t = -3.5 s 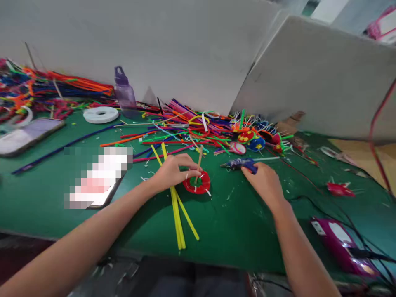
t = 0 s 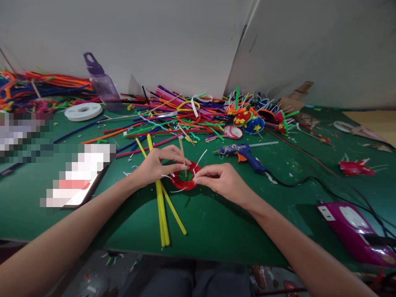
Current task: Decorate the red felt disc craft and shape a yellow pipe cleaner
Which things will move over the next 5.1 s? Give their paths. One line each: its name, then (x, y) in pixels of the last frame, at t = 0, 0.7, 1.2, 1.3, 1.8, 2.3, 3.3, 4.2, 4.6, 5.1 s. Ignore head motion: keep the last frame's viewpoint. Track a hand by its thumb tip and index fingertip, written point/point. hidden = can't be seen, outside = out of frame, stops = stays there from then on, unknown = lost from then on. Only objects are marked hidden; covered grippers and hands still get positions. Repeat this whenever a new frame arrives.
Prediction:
red felt disc with wooden stick: (185, 176) (185, 176) (182, 173) (181, 173) stops
left hand: (187, 168)/(192, 167) (186, 166)/(190, 166) (180, 157)/(187, 159) (180, 155)/(186, 157) (159, 131)/(170, 135) (160, 131)/(168, 132) (166, 135)/(173, 140) (168, 138)/(176, 137) stops
right hand: (194, 180)/(193, 183) (201, 164)/(196, 172) (213, 154)/(206, 162) (212, 154)/(206, 160) (212, 158)/(205, 158) (195, 180)/(196, 182) (190, 181)/(191, 182) (191, 179)/(189, 182) (191, 179)/(187, 177) (192, 178)/(186, 178)

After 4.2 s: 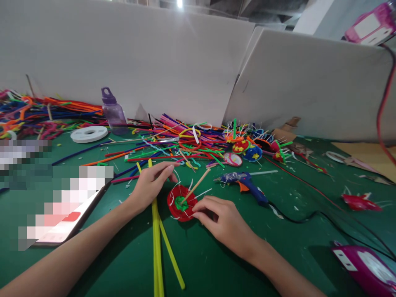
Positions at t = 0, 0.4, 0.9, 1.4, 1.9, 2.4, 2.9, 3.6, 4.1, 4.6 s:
left hand: (173, 166)/(181, 165) (175, 167)/(181, 165) (175, 168)/(181, 164) (175, 169)/(182, 166) (176, 169)/(182, 165) (176, 170)/(183, 166) (176, 170)/(183, 166) (155, 155)/(169, 155) (167, 163)/(178, 161) (172, 166)/(181, 164)
right hand: (195, 213)/(192, 216) (195, 213)/(191, 210) (196, 212)/(190, 211) (198, 210)/(192, 211) (198, 211)/(191, 208) (198, 211)/(191, 206) (198, 211)/(190, 207) (198, 214)/(189, 209) (198, 213)/(190, 207) (199, 211)/(191, 202)

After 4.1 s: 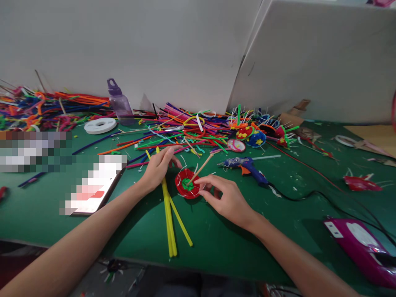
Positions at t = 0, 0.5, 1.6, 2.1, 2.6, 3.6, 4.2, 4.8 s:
left hand: (173, 148)/(183, 147) (178, 151)/(185, 150) (181, 154)/(186, 151) (180, 155)/(185, 150) (179, 154)/(185, 151) (179, 154)/(185, 151) (185, 161)/(187, 155) (186, 170)/(189, 163)
right hand: (202, 190)/(194, 185) (202, 188)/(195, 180) (201, 189)/(199, 191) (225, 167)/(219, 170) (262, 150)/(263, 150) (208, 192)/(202, 189) (201, 192)/(198, 194) (200, 193)/(197, 195)

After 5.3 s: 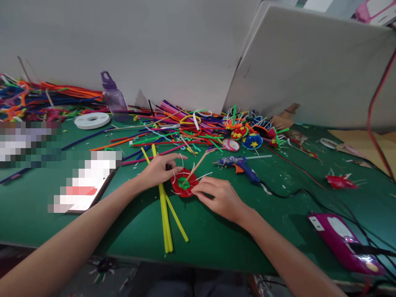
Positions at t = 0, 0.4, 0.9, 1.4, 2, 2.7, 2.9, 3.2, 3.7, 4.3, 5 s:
right hand: (197, 191)/(191, 194) (197, 189)/(195, 175) (196, 190)/(194, 194) (196, 190)/(192, 193) (196, 189)/(193, 192) (195, 190)/(193, 191) (194, 191)/(193, 189) (193, 193)/(193, 191) (194, 193)/(192, 188) (213, 160)/(209, 158) (177, 137)/(175, 141)

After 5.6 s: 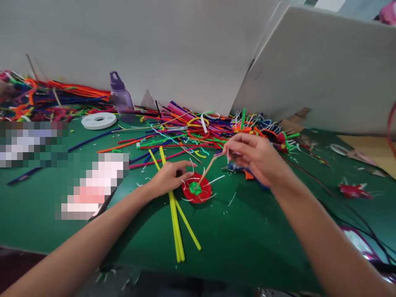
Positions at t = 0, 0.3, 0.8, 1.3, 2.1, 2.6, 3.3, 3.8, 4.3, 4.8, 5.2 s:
red felt disc with wooden stick: (197, 189) (197, 189) (198, 187) (192, 178) (193, 178) (193, 178) (193, 178) (193, 177) (193, 176) (192, 177) (196, 179)
blue hot glue gun: (246, 171) (246, 171) (246, 171) (251, 169) (244, 157) (237, 161) (236, 162) (237, 163) (251, 165) (257, 173) (257, 173)
thin white strip: (228, 154) (220, 191) (218, 197) (218, 197) (218, 197) (218, 197) (218, 197) (218, 197) (218, 197) (218, 197) (214, 194)
left hand: (194, 174)/(196, 168) (195, 174)/(197, 168) (195, 173)/(195, 170) (191, 166)/(189, 163) (191, 166)/(189, 162) (191, 166)/(189, 162) (191, 166)/(190, 162) (191, 166)/(190, 160) (188, 165)/(188, 159) (188, 165)/(188, 158) (189, 165)/(187, 167)
right hand: (227, 144)/(226, 150) (222, 184)/(222, 189) (245, 168)/(245, 177) (250, 178)/(266, 168) (247, 169)/(257, 157) (242, 173)/(247, 162) (243, 173)/(245, 164) (246, 174)/(244, 166) (252, 173)/(258, 169) (222, 190)/(219, 188) (219, 193)/(219, 199)

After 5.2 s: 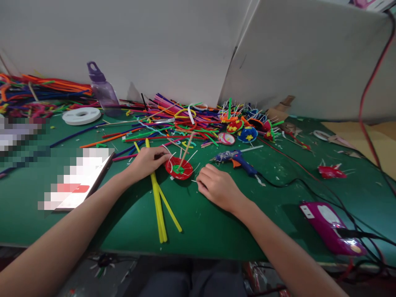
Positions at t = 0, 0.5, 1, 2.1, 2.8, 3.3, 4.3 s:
red felt disc with wooden stick: (179, 169) (180, 169) (179, 172) (181, 178) stops
thin white strip: (196, 181) (197, 181) (202, 175) (198, 176) stops
left hand: (172, 155)/(171, 158) (174, 158)/(173, 155) (176, 159)/(171, 164) (177, 162)/(176, 164) stops
right hand: (201, 180)/(201, 186) (202, 181)/(201, 182) (206, 177)/(204, 180) (203, 174)/(199, 172) (202, 177)/(202, 177) (202, 176)/(201, 173) (200, 177)/(198, 173)

